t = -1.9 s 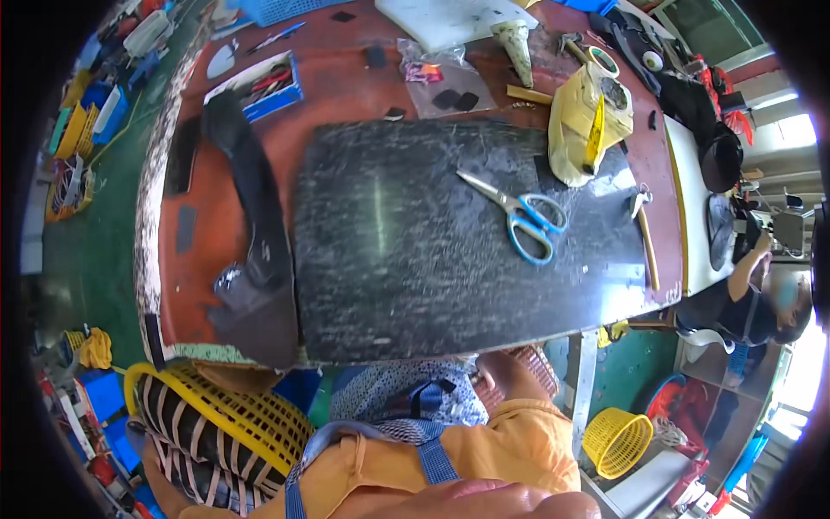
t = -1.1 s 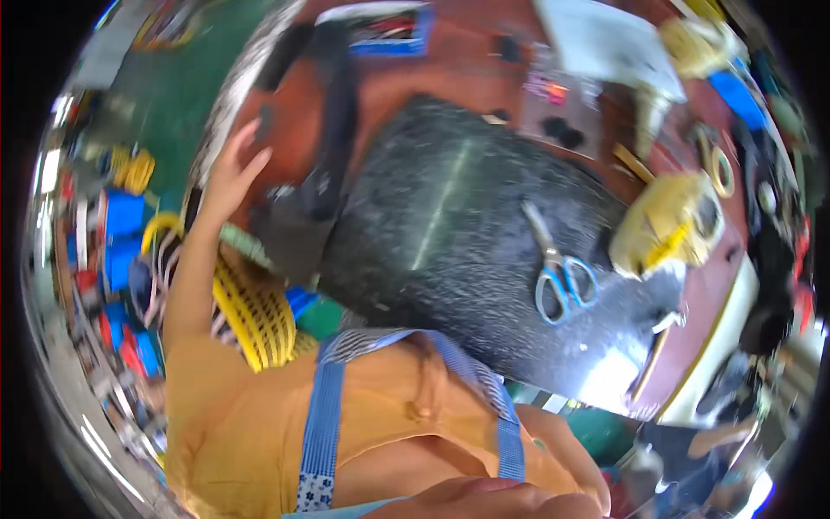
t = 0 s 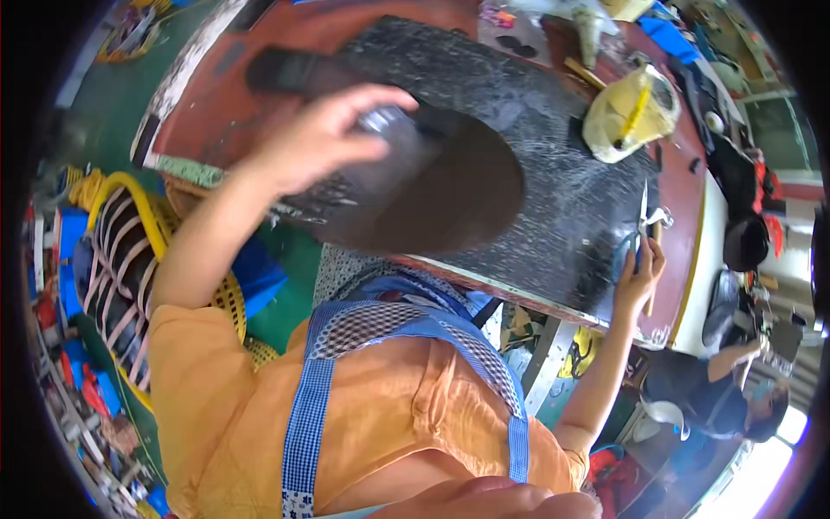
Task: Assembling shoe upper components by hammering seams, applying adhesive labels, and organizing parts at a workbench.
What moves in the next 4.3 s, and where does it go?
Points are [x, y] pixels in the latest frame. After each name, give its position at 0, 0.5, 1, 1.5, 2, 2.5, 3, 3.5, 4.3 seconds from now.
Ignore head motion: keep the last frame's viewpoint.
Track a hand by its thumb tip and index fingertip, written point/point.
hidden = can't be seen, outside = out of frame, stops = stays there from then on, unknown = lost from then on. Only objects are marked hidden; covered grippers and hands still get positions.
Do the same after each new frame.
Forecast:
black leather shoe upper: [409, 149] [421, 188] [394, 197] [397, 209] [402, 210] [400, 220] stops
blue-handled scissors: [639, 236] [598, 252] stops
wooden-handled hammer: [655, 247] [675, 257] [685, 271] [448, 210] [449, 183] [431, 210] [426, 215] [425, 211] [428, 197]
left hand: [378, 149]/[403, 105] [399, 203]/[404, 167] [363, 198]/[377, 176] [365, 211]/[375, 199] [369, 206]/[379, 194] [371, 206]/[379, 193] [376, 201]/[376, 190] [370, 199]/[377, 192] [358, 223]/[372, 207]
right hand: [634, 249]/[640, 235] [673, 250]/[679, 236] [690, 252]/[686, 246] [456, 225]/[440, 200] [432, 231]/[441, 202] [442, 231]/[427, 215] [438, 232]/[419, 204] [439, 230]/[416, 204] [443, 216]/[424, 194]

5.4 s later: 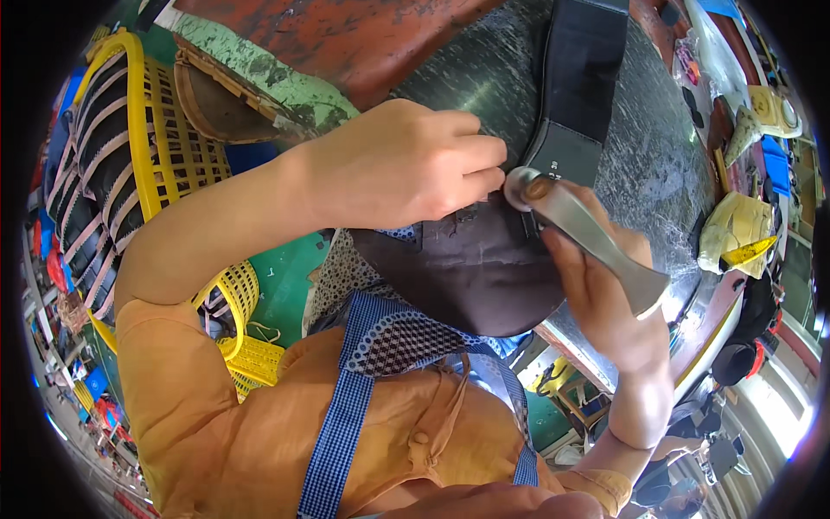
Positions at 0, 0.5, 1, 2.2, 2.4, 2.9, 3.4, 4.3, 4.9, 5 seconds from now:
wooden-handled hammer: [571, 221] [575, 218] [575, 224] [597, 195] [605, 199] [598, 202] [564, 203] [544, 209] [580, 192] [637, 217]
left hand: [462, 192]/[474, 175] [474, 198]/[484, 176] [468, 196]/[488, 179] [469, 201]/[467, 186] [472, 204]/[466, 188] [455, 206]/[461, 190] [459, 211]/[463, 186] [447, 227]/[449, 197] [457, 213]/[466, 192] [464, 203]/[476, 194]
right hand: [563, 234]/[558, 196] [563, 233]/[549, 201] [566, 237]/[560, 204] [560, 216]/[548, 183] [565, 216]/[554, 177] [558, 214]/[554, 176] [546, 216]/[539, 180] [540, 214]/[530, 176] [563, 217]/[550, 183] [601, 240]/[593, 205]

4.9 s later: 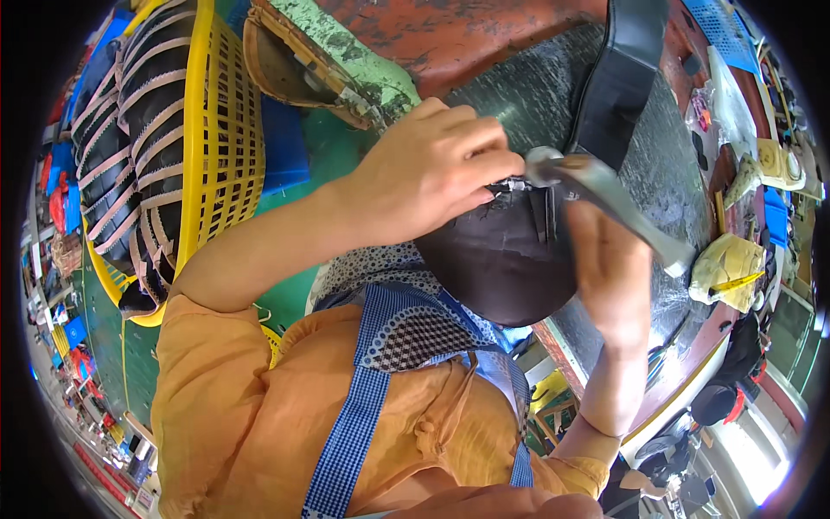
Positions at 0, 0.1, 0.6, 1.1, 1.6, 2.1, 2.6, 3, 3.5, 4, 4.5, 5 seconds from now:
black leather shoe upper: [545, 208] [550, 202] [526, 190] [536, 191] [534, 197] [536, 210] [538, 206] [543, 182] [538, 201] [541, 137] [592, 213] [592, 213]
wooden-handled hammer: [599, 192] [644, 222] [594, 232] [625, 194] [634, 186] [591, 206] [589, 206] [598, 165] [612, 248] [661, 367] hidden hidden
left hand: [489, 194]/[502, 176] [496, 187]/[508, 181] [518, 174]/[526, 165] [508, 170]/[511, 161] [509, 178]/[504, 161] [494, 203]/[507, 174] [450, 199]/[452, 169] [478, 174]/[472, 139] [478, 169]/[491, 154] [492, 88]/[513, 58] [272, 20]/[267, 0] outside
right hand: [582, 211]/[574, 181] [611, 237]/[607, 208] [576, 240]/[577, 207] [589, 211]/[587, 187] [594, 212]/[593, 188] [574, 216]/[566, 193] [572, 218]/[570, 209] [562, 176]/[559, 153] [607, 255]/[623, 218] [671, 348]/[678, 348] [736, 313]/[742, 305] [593, 77]/[580, 44]

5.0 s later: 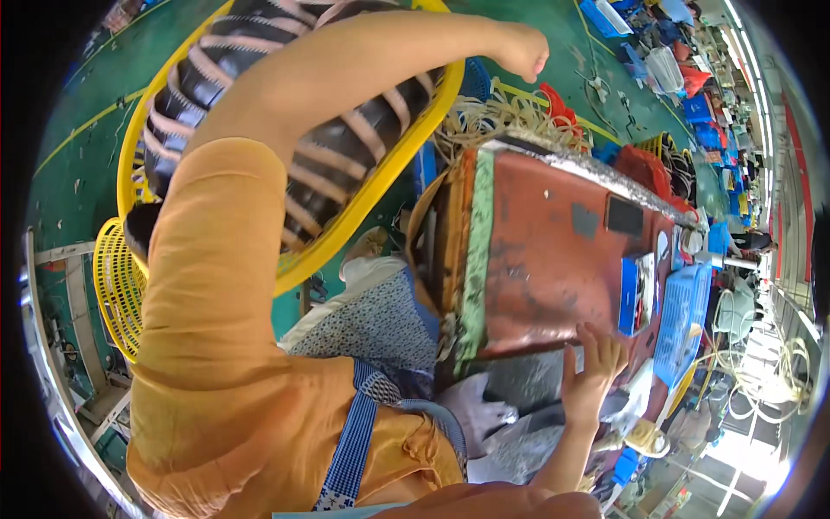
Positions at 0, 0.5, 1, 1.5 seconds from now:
beige rubber strip: hidden [468, 189] [468, 189] [454, 179]
left hand: [530, 78]/[533, 65] [462, 87]/[459, 85] [412, 124]/[406, 122] [446, 134]/[439, 134]
right hand: [576, 349]/[586, 330] [599, 322]/[601, 304] [601, 328]/[604, 313] [624, 273]/[626, 255]

